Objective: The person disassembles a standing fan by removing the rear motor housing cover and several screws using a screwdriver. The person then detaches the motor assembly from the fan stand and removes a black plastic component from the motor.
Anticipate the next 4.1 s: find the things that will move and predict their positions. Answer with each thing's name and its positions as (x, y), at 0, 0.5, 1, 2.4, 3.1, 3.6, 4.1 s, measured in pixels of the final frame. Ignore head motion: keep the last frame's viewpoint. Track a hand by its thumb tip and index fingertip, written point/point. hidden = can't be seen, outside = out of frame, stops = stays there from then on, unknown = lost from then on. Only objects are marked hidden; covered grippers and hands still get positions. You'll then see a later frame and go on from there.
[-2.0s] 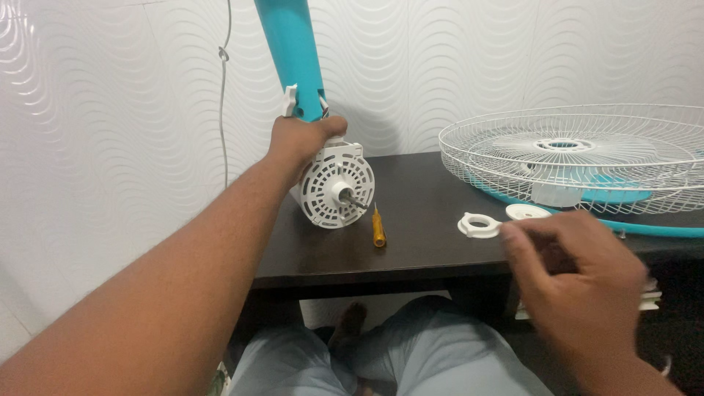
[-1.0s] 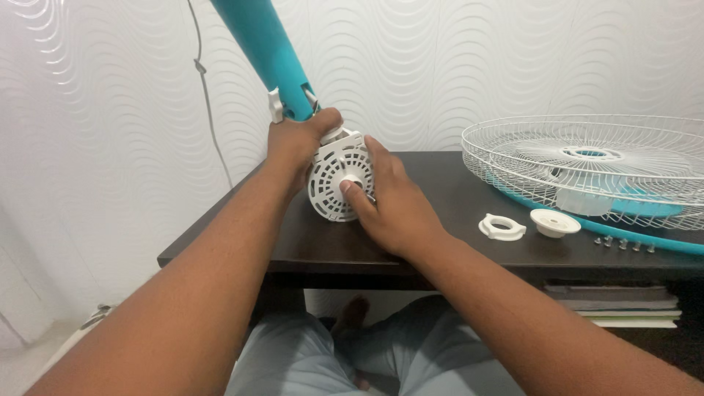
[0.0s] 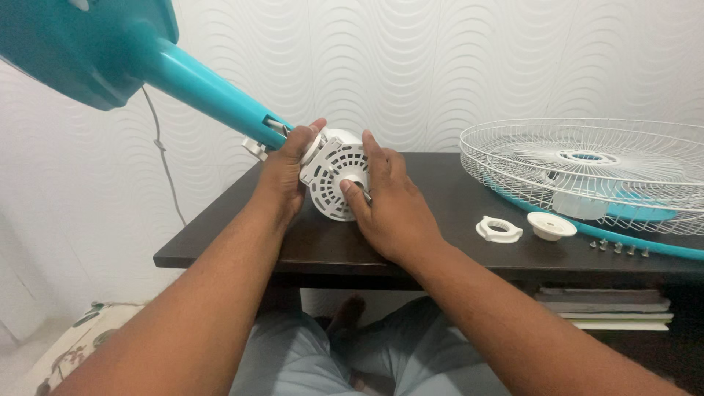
teal fan stand with motor: (209, 93) (235, 110) (259, 147) (212, 177) (172, 191) (160, 198) (157, 197)
white perforated motor cover plate: (337, 181) (357, 179) (378, 174) (377, 178) (366, 174) stops
white cylindrical motor housing: (343, 136) (364, 136) (389, 136) (380, 136) (354, 135) (349, 135) (343, 135)
yellow screwdriver: hidden hidden hidden hidden (404, 213) (424, 179) (417, 189)
left hand: (311, 130)/(323, 126) (336, 135)/(339, 140) (349, 145)/(363, 155) (375, 135)/(355, 171) (345, 133)/(334, 176) (345, 133)/(334, 179) (351, 136)/(336, 166)
right hand: (346, 187)/(371, 136) (377, 172)/(388, 132) (393, 173)/(407, 132) (364, 195)/(418, 127) (416, 219)/(418, 185) (442, 179)/(438, 164) (413, 190)/(414, 183)

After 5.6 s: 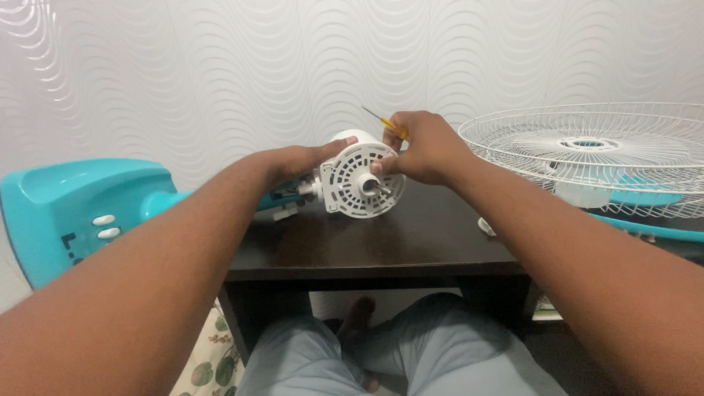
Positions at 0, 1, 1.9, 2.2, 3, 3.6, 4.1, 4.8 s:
yellow screwdriver: (391, 125) (422, 143) (412, 132) (414, 133) (412, 142) (405, 140) stops
left hand: (353, 140)/(343, 188) (351, 140)/(335, 167) (355, 139)/(344, 175) (354, 140)/(344, 179) (360, 145)/(346, 178) (351, 142)/(337, 175) (356, 140)/(347, 177) (355, 145)/(348, 182)
right hand: (378, 174)/(396, 152) (426, 150)/(426, 143) (421, 134)/(419, 133) (423, 137)/(413, 137) (420, 141)/(407, 145) (413, 169)/(405, 157) (377, 184)/(389, 152) (379, 178)/(394, 152)

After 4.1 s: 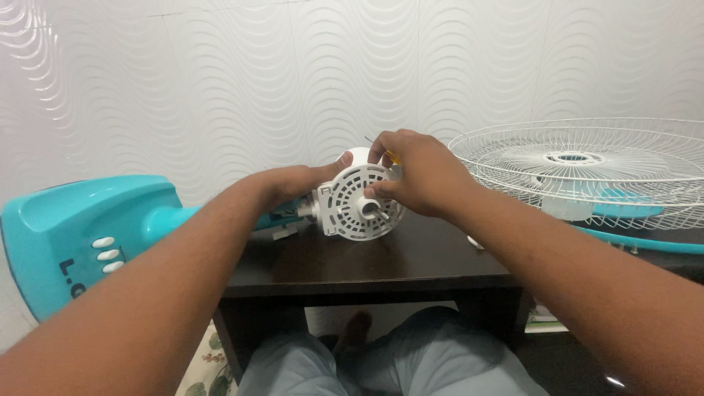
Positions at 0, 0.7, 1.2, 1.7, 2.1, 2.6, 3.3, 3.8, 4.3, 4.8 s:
teal fan stand with motor: (167, 222) (164, 225) (182, 217) (185, 218) (188, 216) (192, 210) (170, 216) (148, 252) (137, 252) (139, 244)
white perforated motor cover plate: (362, 204) (361, 199) (364, 197) (363, 199) (359, 200) (372, 176) (380, 175) (374, 168) (369, 161) (368, 165)
yellow screwdriver: (391, 155) (394, 155) (415, 188) (413, 196) (415, 197) (424, 197) hidden hidden hidden hidden
left hand: (349, 157)/(341, 191) (349, 162)/(342, 196) (331, 192)/(316, 190) (330, 186)/(331, 189) (339, 166)/(324, 199) (337, 169)/(335, 186) (347, 168)/(349, 193) (344, 170)/(343, 189) (342, 166)/(337, 189) (328, 169)/(328, 196)
right hand: (371, 199)/(381, 169) (372, 193)/(386, 168) (383, 195)/(407, 179) (380, 211)/(400, 195) (388, 207)/(398, 197) (383, 199)/(411, 192) (375, 192)/(381, 200) (367, 179)/(376, 199) (364, 173)/(384, 195) (366, 180)/(390, 198)

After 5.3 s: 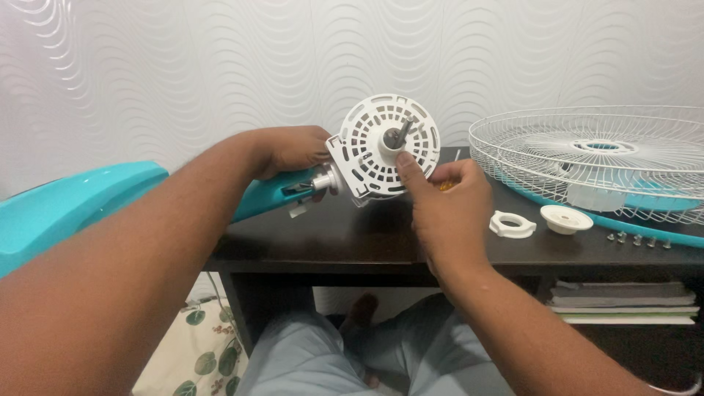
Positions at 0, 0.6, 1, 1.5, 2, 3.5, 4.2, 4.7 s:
teal fan stand with motor: (251, 200) (164, 203) (171, 206) (171, 205) (170, 207) (157, 209) stops
white perforated motor cover plate: (386, 146) (395, 159) (399, 165) (424, 155) (460, 149) (482, 185) stops
white cylindrical motor housing: hidden hidden hidden (369, 138) (371, 138) (349, 135) stops
yellow screwdriver: (449, 181) (453, 138) (458, 141) hidden hidden (446, 179) (411, 209) (419, 205)
left hand: (350, 157)/(344, 181) (361, 165)/(360, 173) (365, 166)/(366, 168) (372, 158)/(351, 175) (369, 171)/(345, 177) (346, 164)/(324, 168) (346, 168)/(317, 164) (349, 166)/(324, 165)
right hand: (404, 157)/(428, 180) (345, 207)/(459, 131) (357, 205)/(462, 136) (380, 202)/(477, 114) (444, 154)/(445, 152) (459, 155)/(457, 166) (420, 186)/(411, 190) (410, 192)/(429, 146)

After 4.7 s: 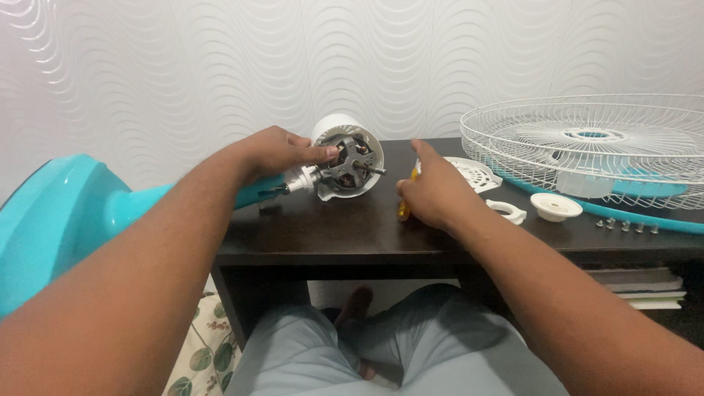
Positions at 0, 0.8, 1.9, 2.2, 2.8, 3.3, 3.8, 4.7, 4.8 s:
teal fan stand with motor: (137, 206) (151, 205) (147, 117) (186, 126) (150, 110) (164, 66) (198, 86) (298, 89) (306, 83)
white cylindrical motor housing: (341, 126) (334, 139) (551, 38) (605, 110) (613, 107) stops
yellow screwdriver: (408, 196) hidden (385, 196) (385, 196) (385, 196) (390, 200) (416, 184) (445, 167) (449, 164)
left hand: (338, 158)/(314, 158) (337, 185)/(318, 161) (357, 115)/(317, 79) (372, 137)/(336, 117) (343, 144)/(307, 114) (329, 178)/(302, 126) (347, 183)/(321, 133) (354, 184)/(365, 132) (346, 180)/(367, 129)
right hand: (400, 184)/(418, 137) (354, 120)/(369, 155) outside (594, 90)/(637, 60) (519, 75)/(521, 64) (381, 211)/(397, 201) (422, 171)/(415, 194) (438, 149)/(429, 136) (431, 149)/(427, 142)

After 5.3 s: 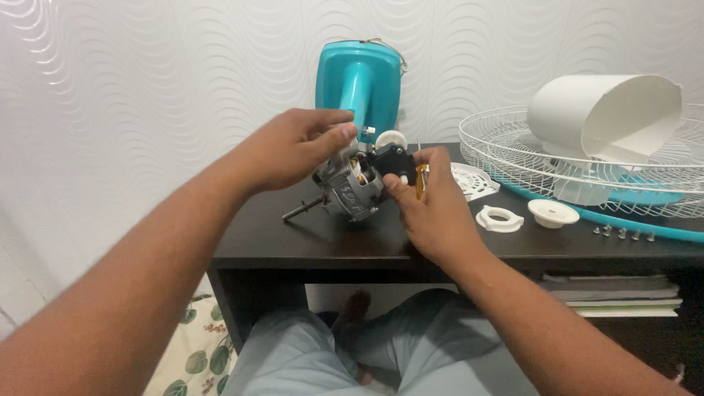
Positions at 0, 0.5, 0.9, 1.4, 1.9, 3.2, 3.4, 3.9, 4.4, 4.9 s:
teal fan stand with motor: (355, 99) (350, 102) (342, 98) (326, 107) (326, 107) (325, 103) (328, 104) stops
yellow screwdriver: (421, 178) (405, 184) (418, 186) (406, 175) (397, 174) (374, 169) (377, 165) (398, 183) (385, 177) (386, 177)
left hand: (349, 136)/(347, 116) (373, 204)/(346, 149) (359, 194)/(337, 147) (351, 189)/(324, 145) (351, 188)/(325, 144) (352, 191)/(331, 146) (355, 196)/(336, 148) stops
right hand: (386, 180)/(412, 166) (381, 201)/(396, 177) (395, 180)/(392, 177) (408, 168)/(395, 172) (398, 172)/(390, 166) (365, 171)/(385, 168) (378, 151)/(388, 178) (408, 178)/(390, 191) (384, 187)/(396, 199) (388, 181)/(398, 187)

